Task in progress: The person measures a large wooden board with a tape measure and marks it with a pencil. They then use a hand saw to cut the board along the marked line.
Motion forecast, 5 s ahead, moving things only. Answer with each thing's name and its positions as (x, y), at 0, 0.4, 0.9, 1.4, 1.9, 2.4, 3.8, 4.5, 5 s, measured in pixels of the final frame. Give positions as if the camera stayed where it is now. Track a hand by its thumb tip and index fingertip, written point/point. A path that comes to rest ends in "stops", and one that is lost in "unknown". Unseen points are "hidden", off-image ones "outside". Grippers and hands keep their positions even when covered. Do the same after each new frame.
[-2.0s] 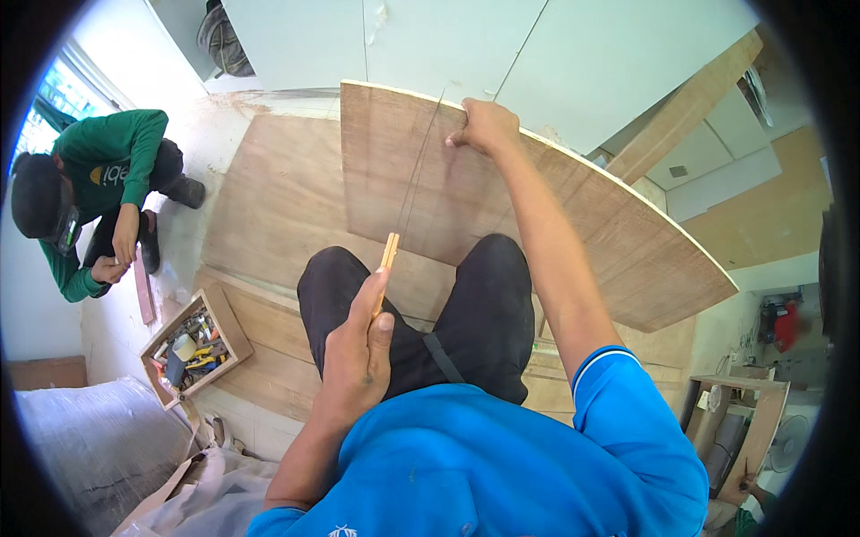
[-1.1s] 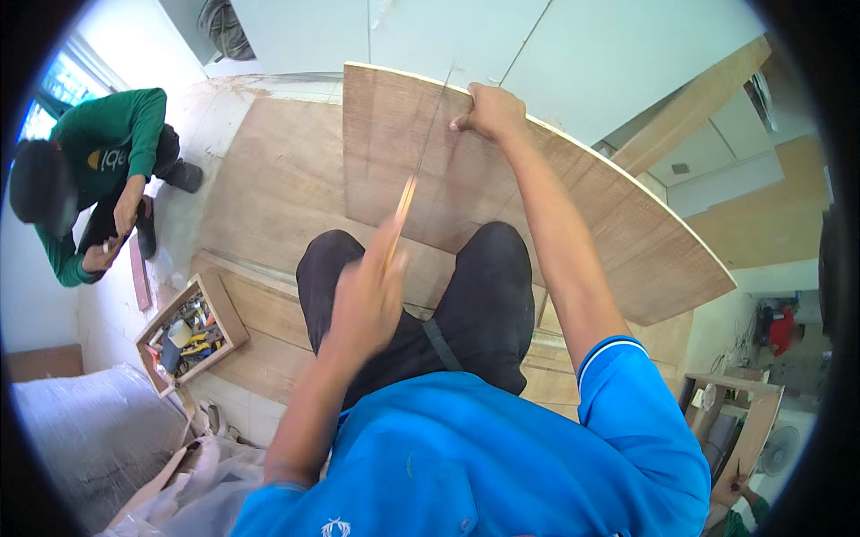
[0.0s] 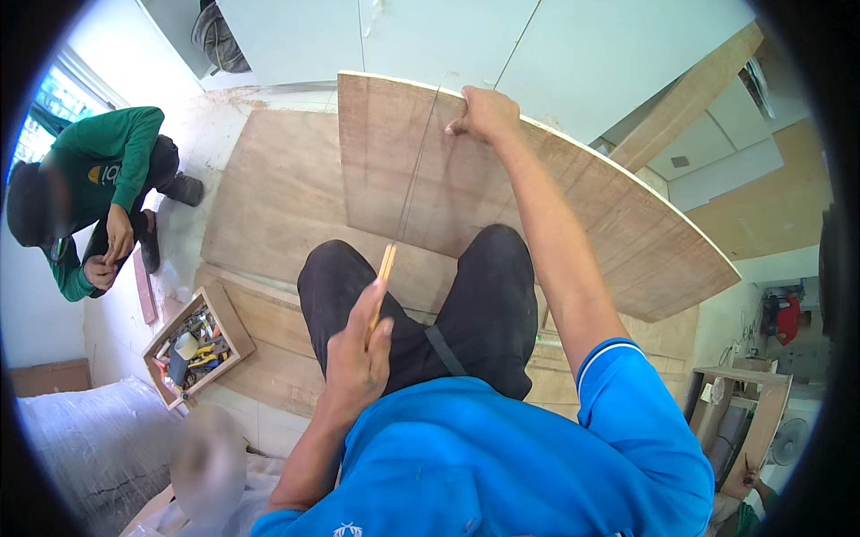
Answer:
hand saw with wooden handle: (390, 252) (406, 196) (406, 204) (401, 219) (398, 225) (398, 229) (414, 152) (405, 189) (400, 194)
left hand: (388, 302)/(383, 257) (404, 249)/(397, 206) (407, 254)/(397, 214) (399, 274)/(393, 233) (397, 279)/(391, 237) (398, 278)/(391, 236) (410, 198)/(405, 154) (391, 244)/(385, 206) (393, 245)/(387, 205)

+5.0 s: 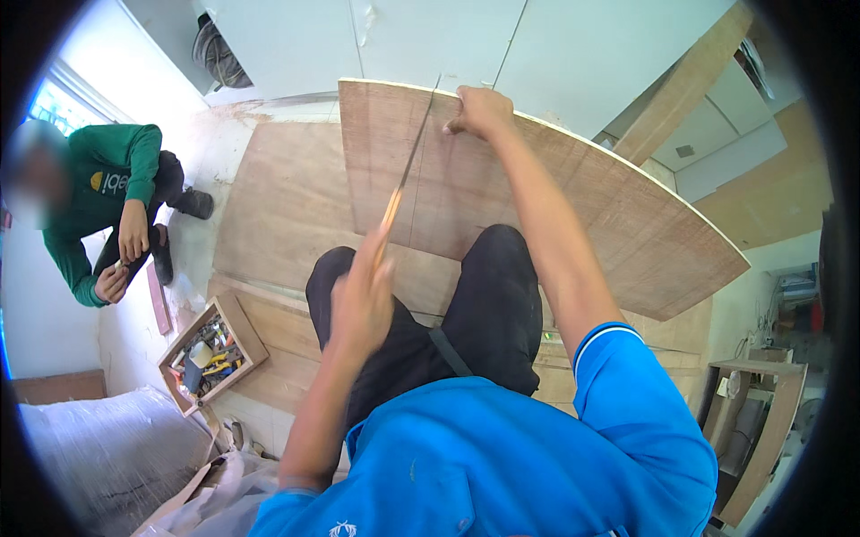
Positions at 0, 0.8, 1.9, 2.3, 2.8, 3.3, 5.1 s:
hand saw with wooden handle: (395, 199) (411, 97) (409, 141) (409, 104) (403, 105) (405, 110) (386, 240)
left hand: (390, 250)/(383, 210) (409, 146)/(403, 115) (399, 197)/(393, 160) (408, 156)/(402, 125) (400, 154)/(397, 122) (403, 164)/(396, 133) (382, 291)/(376, 251)
right hand: (446, 132)/(464, 109) (434, 132)/(450, 106) (439, 133)/(456, 108) (436, 134)/(448, 105) (432, 136)/(446, 107) (434, 133)/(449, 106) (453, 132)/(469, 108)

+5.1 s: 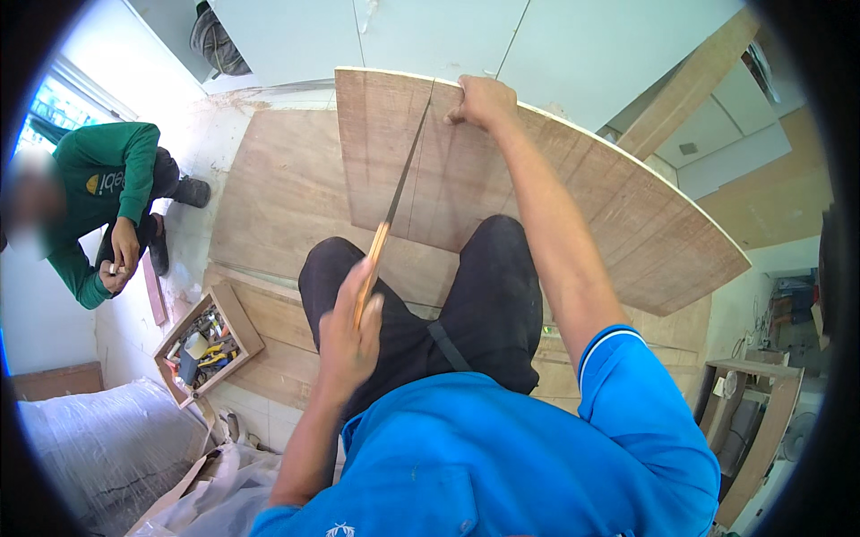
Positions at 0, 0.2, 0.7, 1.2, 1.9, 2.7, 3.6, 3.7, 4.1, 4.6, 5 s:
hand saw with wooden handle: (383, 230) (405, 95) (405, 115) (408, 110) (381, 239) (403, 128) (403, 94) (403, 115) (406, 98) (405, 101) (407, 159)
left hand: (379, 282)/(373, 241) (407, 141)/(397, 108) (403, 162)/(398, 125) (408, 161)/(399, 124) (381, 294)/(375, 252) (400, 183)/(391, 147) (402, 150)/(395, 110) (400, 174)/(396, 131) (396, 167)/(395, 121) (400, 158)/(398, 115) (392, 234)/(393, 180)
right hand: (451, 121)/(469, 97) (434, 121)/(450, 96) (439, 124)/(454, 100) (439, 125)/(454, 99) (452, 123)/(469, 99) (435, 121)/(451, 95) (426, 122)/(442, 96) (438, 122)/(454, 96) (430, 122)/(444, 95) (431, 121)/(444, 95) (449, 120)/(465, 97)

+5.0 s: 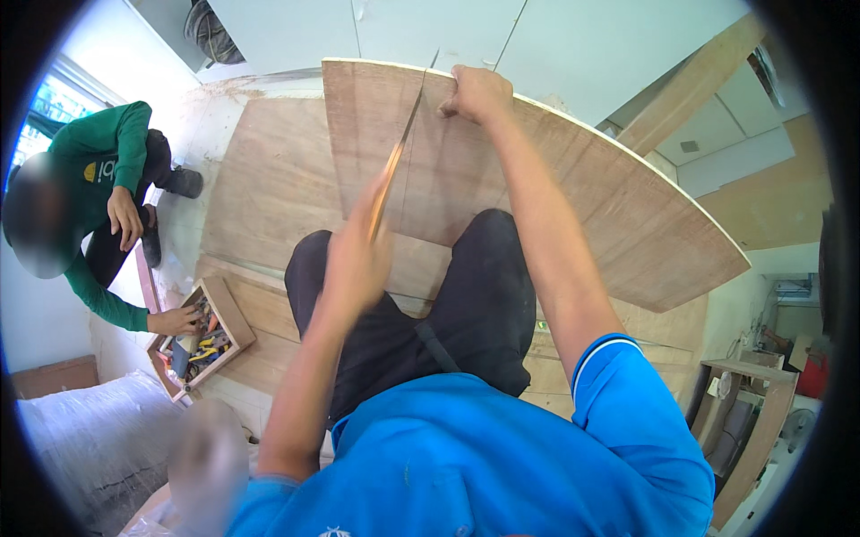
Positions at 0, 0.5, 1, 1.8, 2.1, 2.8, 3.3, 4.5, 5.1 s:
hand saw with wooden handle: (398, 152) (393, 167) (390, 176) (395, 165) (389, 107) (395, 177) (401, 169) (382, 215) (388, 118)
left hand: (381, 229)/(382, 174) (382, 241)/(380, 191) (378, 260)/(377, 206) (388, 249)/(384, 189) (384, 167)/(379, 119) (386, 252)/(382, 199) (394, 249)/(392, 189) (373, 290)/(368, 238) (386, 180)/(380, 132)
right hand: (444, 111)/(461, 88) (438, 112)/(457, 86) (444, 114)/(459, 90) (436, 114)/(454, 90) (419, 113)/(438, 85) (439, 116)/(460, 94) (442, 112)/(462, 90) (439, 117)/(457, 90) (421, 111)/(440, 85)

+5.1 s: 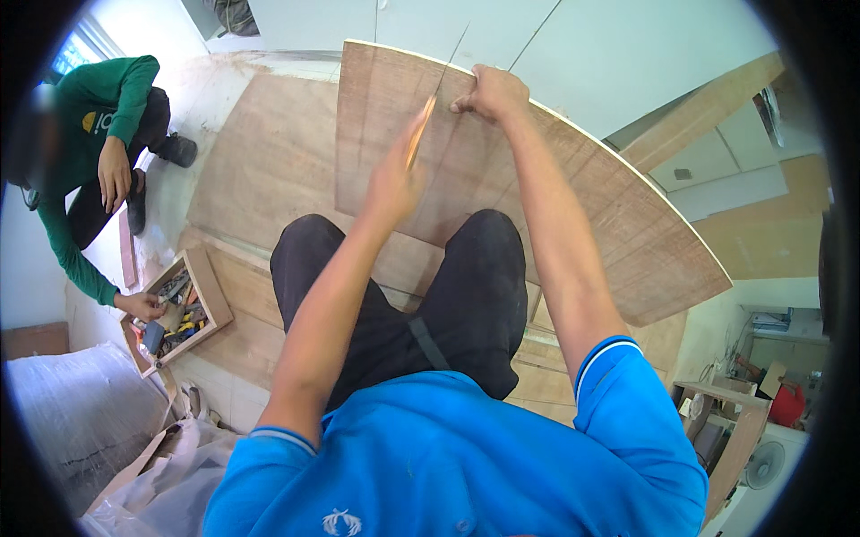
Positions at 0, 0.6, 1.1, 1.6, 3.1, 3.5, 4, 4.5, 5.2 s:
hand saw with wooden handle: (430, 103) (444, 87) (438, 161) (411, 176) (429, 132) (396, 211) (394, 216) (396, 217) (434, 92)
left hand: (414, 163)/(419, 115) (428, 141)/(436, 94) (406, 218)/(416, 170) (399, 238)/(397, 201) (404, 193)/(416, 146) (382, 274)/(391, 219) (384, 276)/(391, 220) (380, 279)/(388, 227) (418, 142)/(430, 97)
right hand: (454, 107)/(476, 86) (463, 110)/(487, 90) (458, 109)/(479, 88) (470, 109)/(492, 88) (462, 111)/(485, 92) (469, 113)/(490, 93) (472, 111)/(493, 92) (471, 112)/(492, 92) (454, 106)/(474, 85)

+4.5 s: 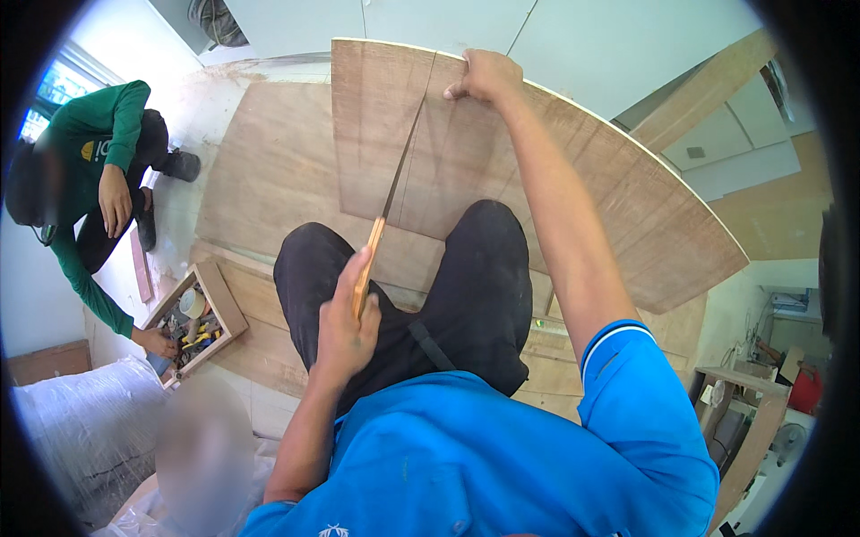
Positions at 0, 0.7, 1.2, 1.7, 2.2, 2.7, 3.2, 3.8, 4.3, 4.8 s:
hand saw with wooden handle: (378, 226) (400, 86) (395, 96) (399, 89) (399, 87) (398, 93) (402, 89) (403, 106) (400, 116) (406, 150)
left hand: (370, 292)/(370, 238) (390, 141)/(396, 92) (385, 153)/(384, 103) (393, 155)/(395, 105) (395, 150)/(391, 102) (391, 154)/(388, 104) (394, 155)/(392, 105) (397, 165)/(393, 115) (393, 172)/(395, 122) (388, 218)/(388, 167)
right hand: (448, 98)/(469, 74) (429, 95)/(448, 68) (427, 93)/(448, 64) (427, 92)/(446, 66) (427, 94)/(445, 63) (426, 95)/(445, 69) (427, 93)/(446, 65) (436, 91)/(455, 62) (435, 90)/(456, 65) (444, 94)/(464, 70)

